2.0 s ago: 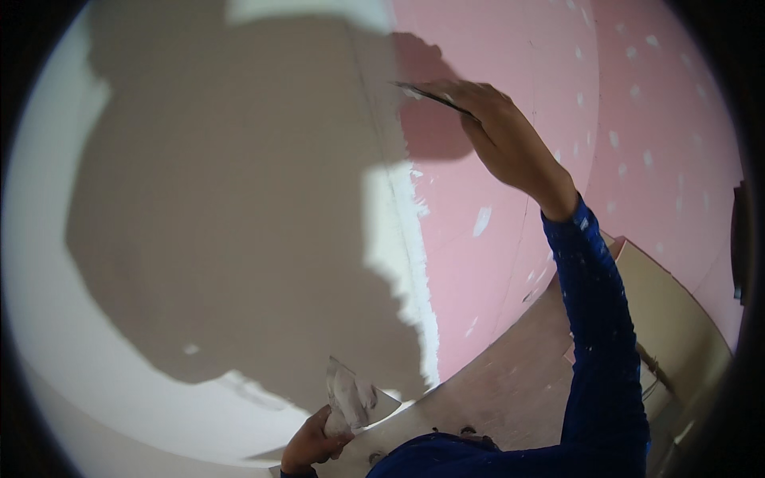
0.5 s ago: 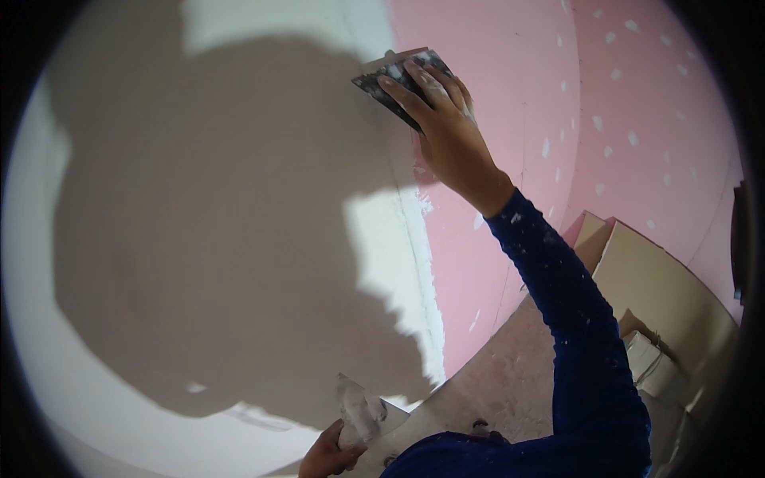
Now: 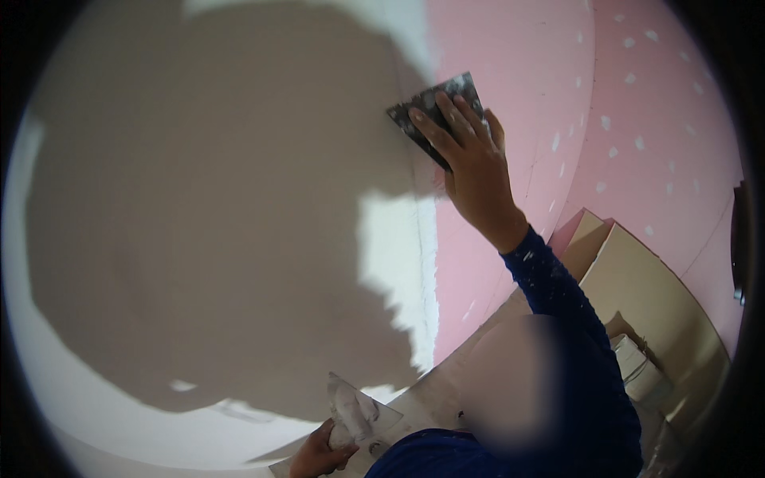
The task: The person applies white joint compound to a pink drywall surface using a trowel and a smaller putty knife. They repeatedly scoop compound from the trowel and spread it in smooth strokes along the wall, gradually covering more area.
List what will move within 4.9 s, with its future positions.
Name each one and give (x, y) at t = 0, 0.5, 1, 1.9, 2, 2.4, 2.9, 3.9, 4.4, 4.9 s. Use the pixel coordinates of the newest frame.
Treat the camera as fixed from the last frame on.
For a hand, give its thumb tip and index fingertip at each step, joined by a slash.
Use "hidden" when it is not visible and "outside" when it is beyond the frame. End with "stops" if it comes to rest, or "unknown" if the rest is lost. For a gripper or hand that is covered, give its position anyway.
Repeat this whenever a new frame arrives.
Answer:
dark rectangular plastering scraper: (436, 117) (449, 184) (427, 66) outside outside (445, 139) (477, 264) (480, 363) (493, 333) (494, 227)
triangular putty knife with white compound: (355, 413) (365, 406) (379, 405) (380, 406) (380, 404) (378, 401) (395, 381) (404, 392) (373, 384) (355, 414)
left hand: (354, 442)/(343, 420) (362, 443)/(348, 413) (374, 446)/(366, 422) (370, 442)/(366, 410) (370, 440)/(365, 410) (370, 437)/(362, 413) (382, 423)/(376, 396) (379, 433)/(378, 407) (360, 427)/(358, 395) (342, 447)/(342, 423)
right hand: (446, 149)/(413, 112) (449, 209)/(424, 178) (447, 100)/(395, 58) (457, 26)/outside (444, 19)/outside (455, 167)/(416, 138) (490, 294)/(456, 264) (492, 409)/(461, 413) (504, 350)/(483, 348) (502, 236)/(490, 217)

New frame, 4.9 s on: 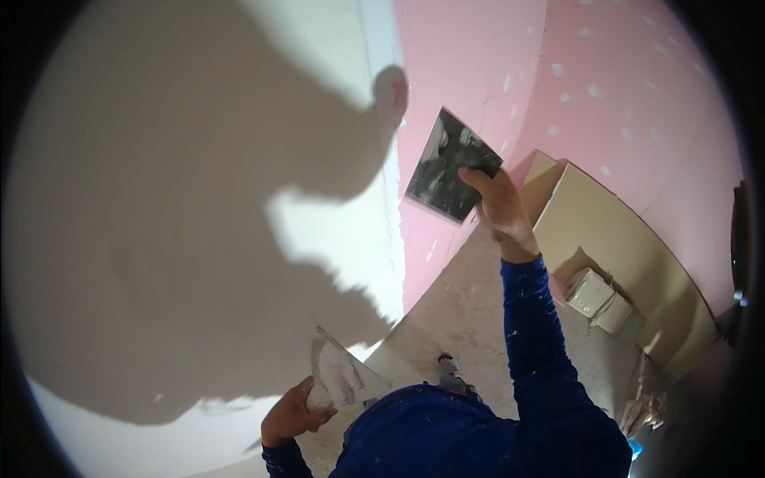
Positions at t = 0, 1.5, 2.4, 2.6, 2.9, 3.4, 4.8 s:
dark rectangular plastering scraper: (452, 165) (395, 127) (383, 147) (376, 128) (383, 184) (359, 117) (360, 232)
triangular putty knife with white compound: (341, 374) (315, 376) (321, 373) (323, 374) (325, 373) (321, 370) (326, 377)
left hand: (336, 411)/(330, 386) (310, 403)/(310, 375) (312, 402)/(314, 383) stops
right hand: (461, 172)/(447, 155) (400, 154)/(378, 126) (404, 173)/(360, 145) (397, 150)/(345, 125) (393, 204)/(359, 185) (381, 139)/(333, 121) (360, 252)/(365, 224)

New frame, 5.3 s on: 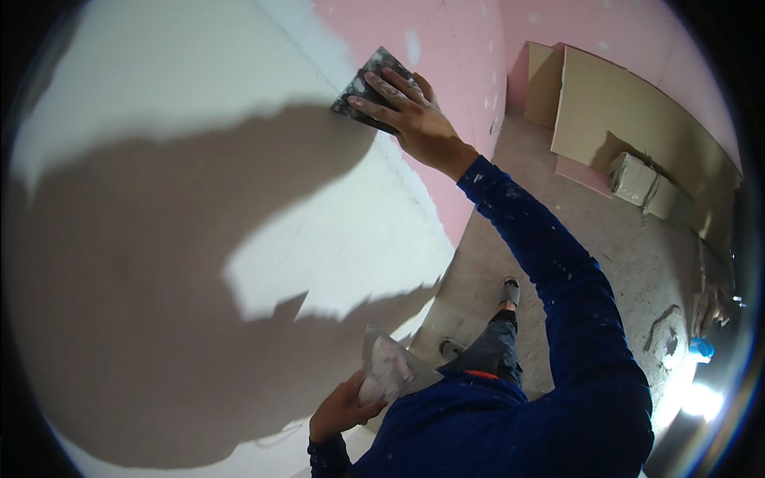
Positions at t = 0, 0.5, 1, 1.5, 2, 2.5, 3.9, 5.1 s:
dark rectangular plastering scraper: (377, 92) (408, 155) (381, 91) (416, 152) (387, 105) (425, 185) (489, 286) (509, 251)
triangular putty knife with white compound: (391, 367) (394, 364) (389, 369) (403, 358) (401, 362) (402, 343) (426, 319) (419, 291)
left hand: (387, 403)/(381, 379) (387, 403)/(381, 377) (389, 405)/(383, 382) (397, 399)/(391, 374) (397, 401)/(390, 375) (395, 383)/(389, 357) (410, 359)/(408, 334) (427, 333)/(413, 317)
right hand: (395, 111)/(352, 102) (418, 171)/(387, 154) (389, 114)/(355, 97) (420, 166)/(394, 152) (405, 126)/(361, 116) (436, 201)/(409, 186) (514, 308)/(472, 327) (523, 255)/(489, 247)

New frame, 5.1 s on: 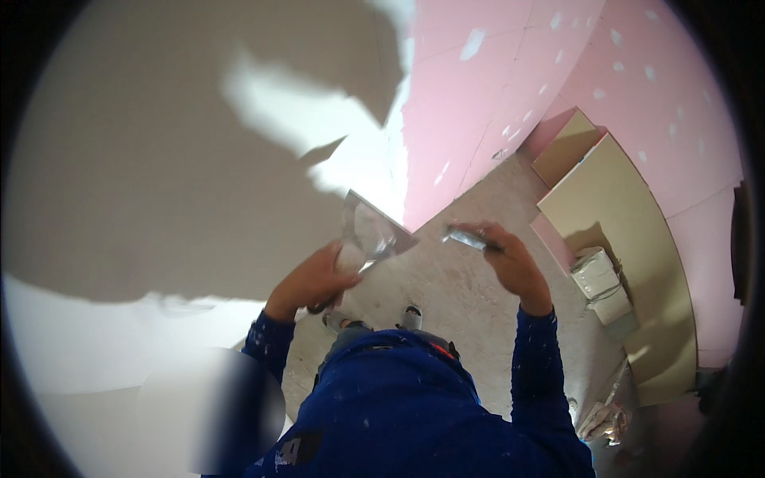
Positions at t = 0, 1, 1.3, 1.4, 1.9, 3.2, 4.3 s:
dark rectangular plastering scraper: (472, 240) (428, 115) (436, 127) (433, 136) (424, 99) (422, 101) (405, 257)
triangular putty knife with white compound: (371, 234) (295, 323) (294, 315) (294, 311) (307, 313) (309, 322) (361, 259)
left hand: (359, 277)/(351, 257) (298, 362)/(291, 347) (294, 354)/(287, 339) (295, 349)/(287, 334) (304, 353)/(296, 337) (302, 359)/(296, 344) (345, 301)/(349, 270)
right hand: (482, 251)/(456, 227) (418, 138)/(408, 113) (424, 148)/(415, 125) (426, 156)/(416, 133) (419, 123)/(402, 98) (417, 126)/(397, 98) (415, 278)/(391, 241)

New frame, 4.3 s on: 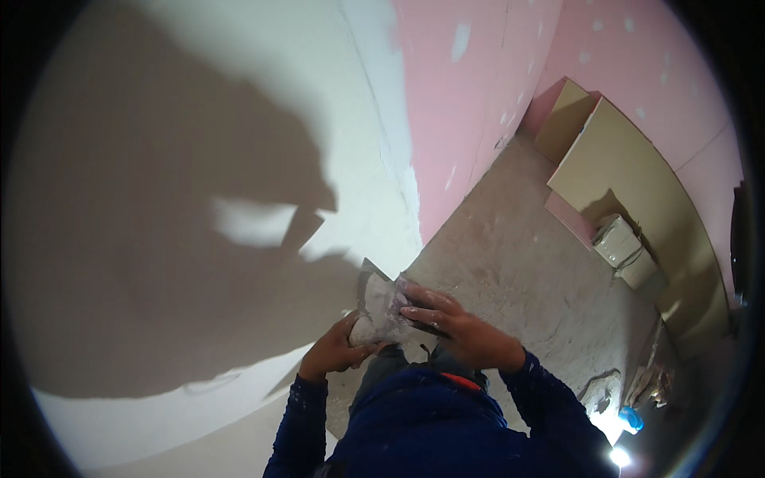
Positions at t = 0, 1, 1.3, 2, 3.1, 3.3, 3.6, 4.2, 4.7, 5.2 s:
dark rectangular plastering scraper: (421, 311) (386, 167) (355, 164) (369, 163) (476, 157) outside outside (458, 114) (454, 187) outside
triangular putty knife with white compound: (381, 307) (313, 345) (317, 345) (324, 357) (391, 323) (397, 320) (390, 333) (373, 349) (368, 349) (371, 335)
left hand: (374, 351)/(372, 318) (317, 385)/(311, 354) (320, 387)/(314, 356) (334, 396)/(326, 368) (387, 374)/(376, 331) (394, 370)/(379, 327) (401, 386)/(378, 345) (386, 401)/(365, 364) (378, 397)/(360, 370) (379, 384)/(361, 352)
right hand: (434, 325)/(405, 302) (375, 186)/(382, 169) (354, 202)/(359, 191) (359, 172)/(363, 167) (491, 179)/(459, 142) (443, 5)/outside outside (457, 140)/(440, 109) (454, 200)/(439, 177) outside

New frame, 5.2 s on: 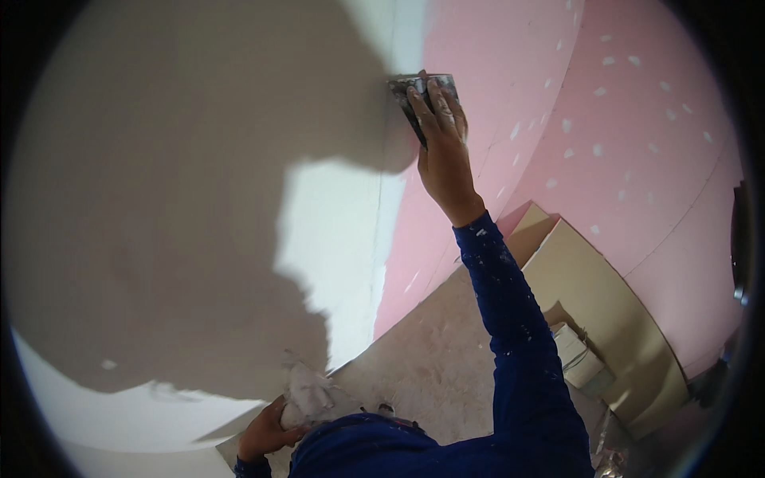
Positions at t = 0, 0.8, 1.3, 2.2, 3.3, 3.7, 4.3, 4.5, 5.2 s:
dark rectangular plastering scraper: (424, 104) (428, 95) (432, 171) (390, 297) (379, 283) (387, 250) (401, 111) (438, 124) (369, 395)
triangular putty knife with white compound: (310, 390) (319, 388) (316, 391) (307, 405) (312, 400) (318, 397) (320, 395) (320, 393) (331, 387)
left hand: (310, 430)/(299, 403) (317, 425)/(307, 394) (316, 431)/(305, 402) (304, 439)/(294, 412) (291, 425)/(300, 395) (290, 420)/(303, 394) (296, 418)/(309, 394) (300, 415)/(310, 393) (304, 412)/(317, 390)
right hand: (424, 136)/(409, 91) (433, 131)/(411, 87) (430, 195)/(413, 165) (390, 310)/(384, 289) (389, 272)/(387, 270) (402, 229)/(395, 232) (411, 65)/(408, 79) (454, 128)/(470, 118) (372, 419)/(347, 408)

